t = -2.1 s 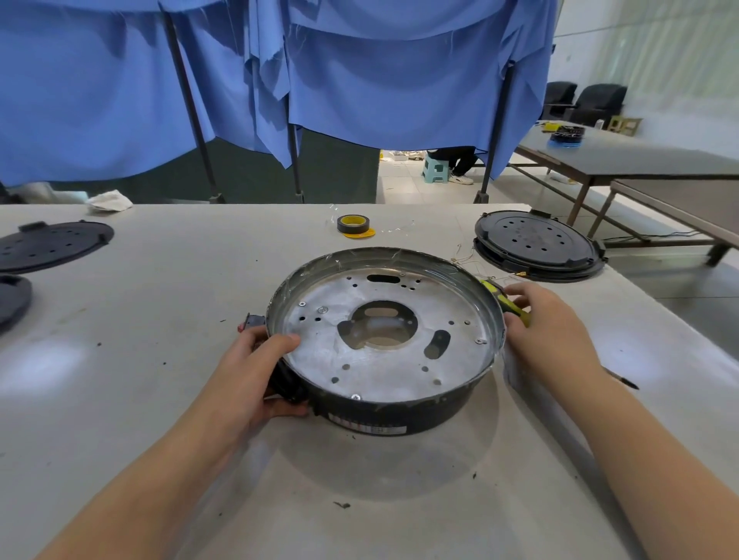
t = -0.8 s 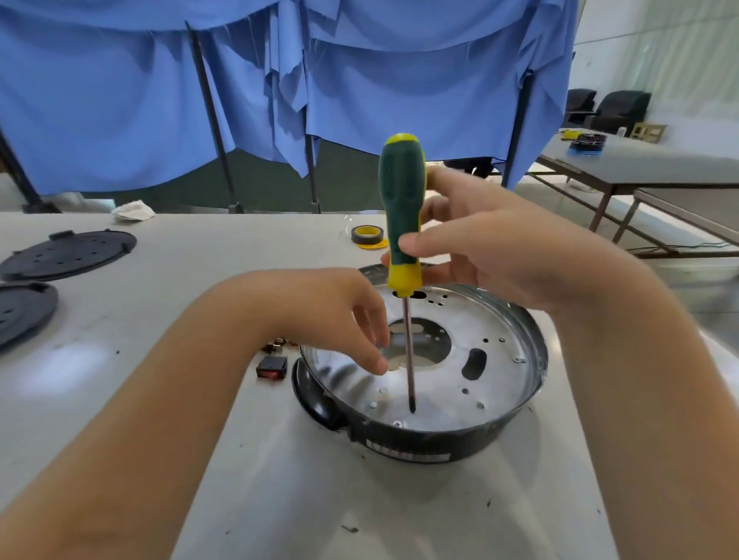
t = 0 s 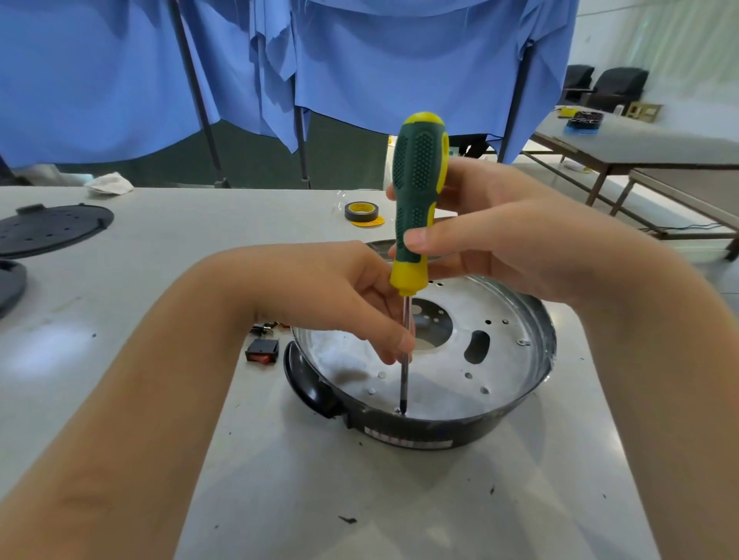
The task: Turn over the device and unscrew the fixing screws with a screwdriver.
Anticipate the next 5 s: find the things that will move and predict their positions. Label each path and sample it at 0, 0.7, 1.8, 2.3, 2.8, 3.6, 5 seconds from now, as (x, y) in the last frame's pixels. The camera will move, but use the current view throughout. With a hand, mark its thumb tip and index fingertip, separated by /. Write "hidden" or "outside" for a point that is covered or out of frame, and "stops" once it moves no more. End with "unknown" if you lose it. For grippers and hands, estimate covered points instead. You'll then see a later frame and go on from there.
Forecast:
green and yellow screwdriver: (411, 248) (405, 245) (445, 257) (448, 257) (458, 258) (418, 278) (414, 247)
left hand: (413, 346)/(413, 345) (410, 347)/(414, 341) (442, 365)/(429, 378) (458, 316)/(432, 368) (466, 337)/(446, 369) (404, 414)/(406, 394) (405, 406)/(409, 386)
right hand: (401, 247)/(380, 207) (381, 254)/(374, 205) (448, 106)/(442, 153) (449, 110)/(451, 156) (484, 118)/(469, 167) (381, 121)/(397, 180) (397, 116)/(368, 141)

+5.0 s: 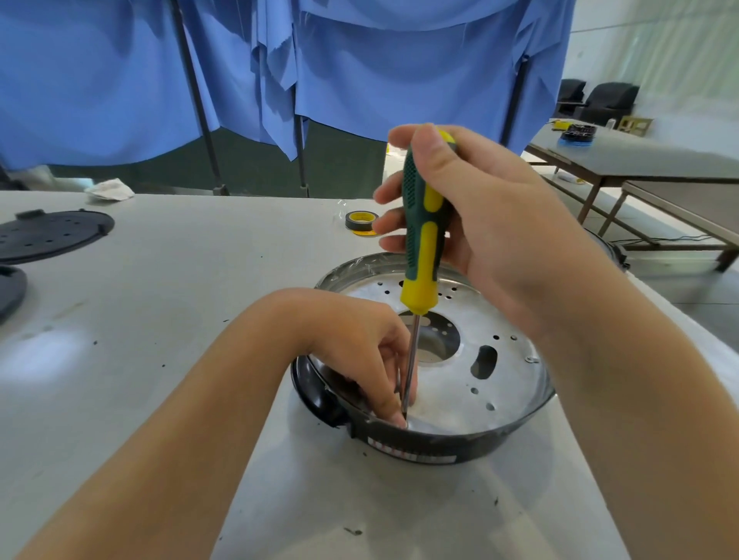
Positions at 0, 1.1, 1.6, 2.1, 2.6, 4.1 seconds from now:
green and yellow screwdriver: (423, 260) (451, 264) (445, 269) (437, 264) (444, 267) (426, 249)
left hand: (411, 417)/(414, 397) (414, 417)/(409, 394) (410, 420)/(409, 393) (412, 420)/(409, 393) (414, 417)/(408, 392) (422, 324)/(410, 282)
right hand: (409, 134)/(379, 156) (456, 106)/(436, 176) (439, 112)/(432, 189) (441, 108)/(410, 204) (458, 102)/(428, 214) (381, 262)/(390, 209)

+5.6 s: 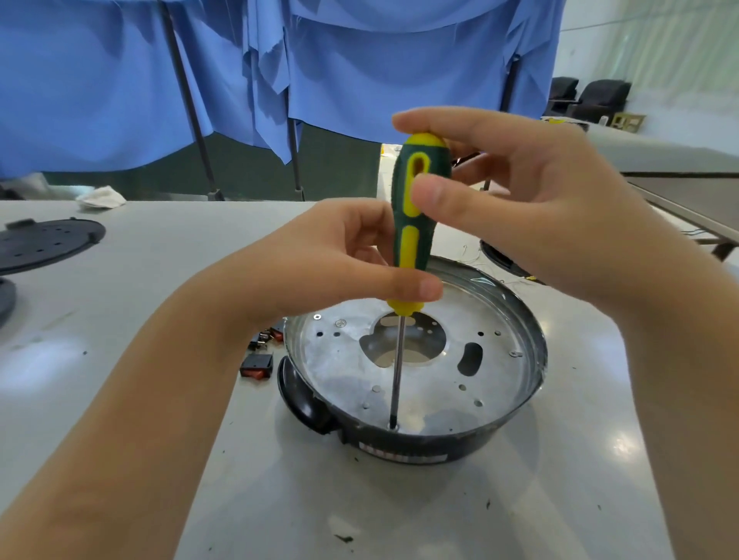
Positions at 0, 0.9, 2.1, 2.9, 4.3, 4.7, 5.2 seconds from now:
green and yellow screwdriver: (410, 256) (426, 260) (436, 261) (430, 258) (432, 256) (421, 256) (433, 261)
left hand: (434, 301)/(425, 253) (452, 312)/(460, 280) (493, 325)/(449, 285) (471, 317)/(448, 293) (469, 317)/(448, 266) (465, 325)/(451, 275) (441, 338)/(445, 288)
right hand: (408, 183)/(388, 121) (427, 191)/(401, 141) (416, 181)/(418, 162) (442, 178)/(406, 145) (421, 176)/(412, 142) (421, 176)/(407, 131) (453, 187)/(421, 132)

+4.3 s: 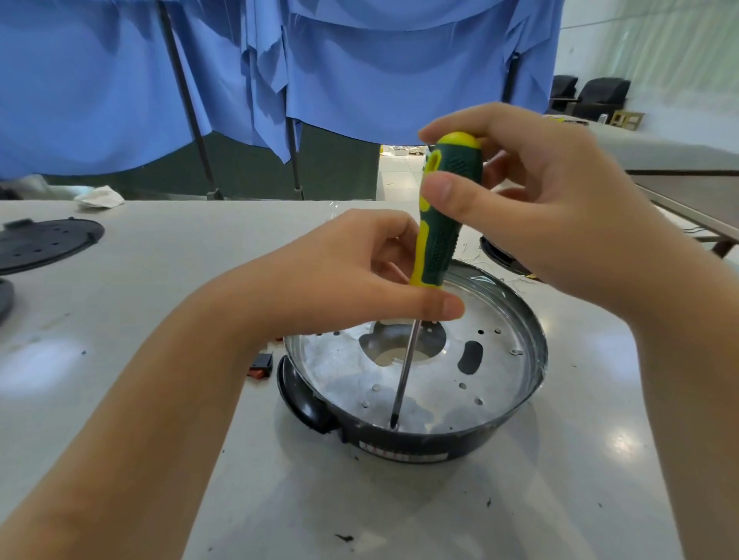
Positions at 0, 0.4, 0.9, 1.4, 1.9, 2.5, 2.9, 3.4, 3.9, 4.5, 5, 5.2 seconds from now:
green and yellow screwdriver: (432, 254) (420, 253) (432, 258) (434, 255) (435, 256) (420, 254) (422, 256) (424, 253) (445, 230) (469, 227) (449, 253) (448, 254)
left hand: (469, 315)/(448, 264) (464, 322)/(451, 273) (441, 336)/(445, 286) (444, 326)/(449, 273) (439, 314)/(444, 283) (453, 315)/(442, 278) (472, 313)/(438, 274) (462, 322)/(436, 283) (408, 399)/(396, 385) (385, 414)/(384, 409) (372, 399)/(371, 399) (379, 404)/(375, 399)
right hand: (420, 173)/(411, 139) (420, 172)/(406, 128) (452, 184)/(420, 129) (454, 186)/(416, 121) (450, 186)/(412, 121) (411, 215)/(403, 161) (392, 229)/(402, 156) (391, 246)/(403, 173) (419, 203)/(431, 126) (447, 192)/(451, 121) (422, 235)/(426, 173) (422, 235)/(426, 173)

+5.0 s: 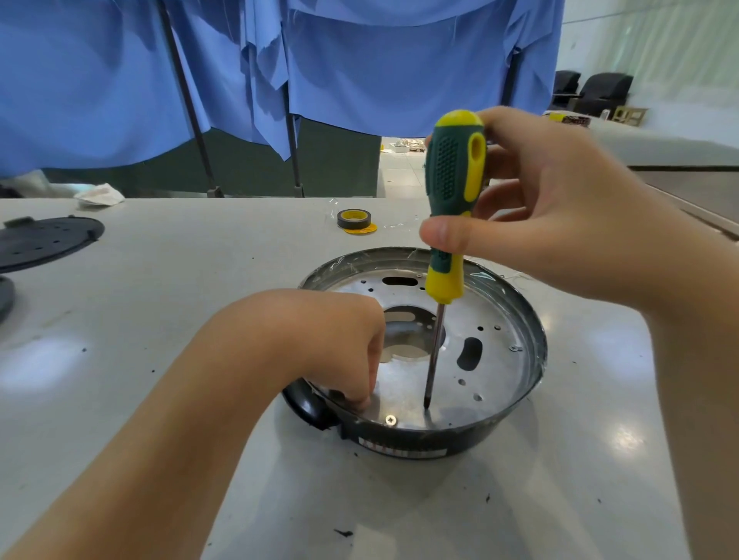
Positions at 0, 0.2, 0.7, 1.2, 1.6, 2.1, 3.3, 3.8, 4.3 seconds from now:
green and yellow screwdriver: (447, 248) (446, 249) (445, 250) (444, 250) (443, 251) (443, 252) (444, 249) (442, 247) (445, 233)
left hand: (371, 396)/(370, 395) (378, 401)/(374, 396) (395, 411)/(389, 407) (404, 416)/(395, 416) (401, 409)/(393, 414) (412, 423)/(395, 421) (405, 408)/(390, 411) (405, 396)/(384, 391) (401, 390)/(377, 396)
right hand: (420, 230)/(424, 168) (420, 230)/(424, 168) (414, 232)/(420, 175) (415, 226)/(420, 171) (412, 228)/(415, 169) (410, 229)/(415, 174) (412, 225)/(419, 171) (410, 222)/(416, 160) (417, 204)/(427, 138)

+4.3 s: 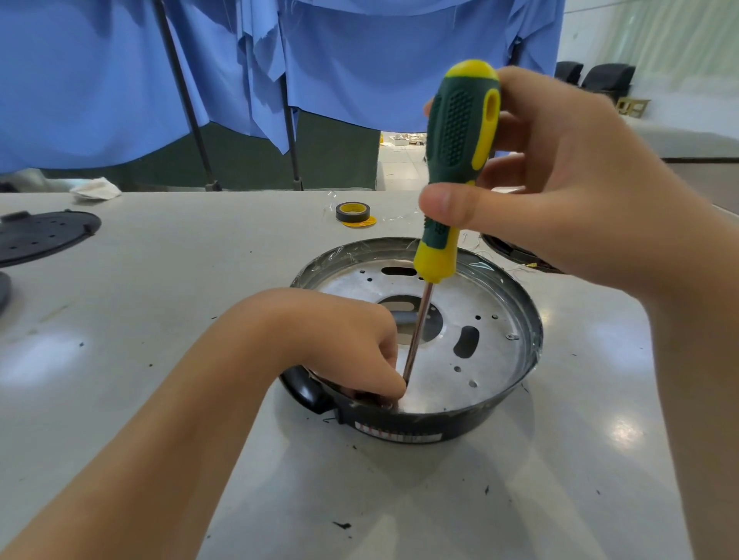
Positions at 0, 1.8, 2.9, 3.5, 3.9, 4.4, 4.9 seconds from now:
green and yellow screwdriver: (443, 224) (416, 243) (419, 240) (418, 238) (417, 239) (429, 240) (420, 239)
left hand: (400, 384)/(375, 390) (377, 372)/(376, 397) (400, 285)/(431, 260) (415, 289)/(443, 250) (463, 285)/(460, 259) (446, 296)/(443, 254) (446, 299)/(445, 261)
right hand: (414, 193)/(425, 126) (333, 218)/(358, 178) (430, 219)/(386, 123) (435, 201)/(407, 86) (390, 215)/(396, 115) (382, 222)/(398, 124) (383, 235)/(393, 127)

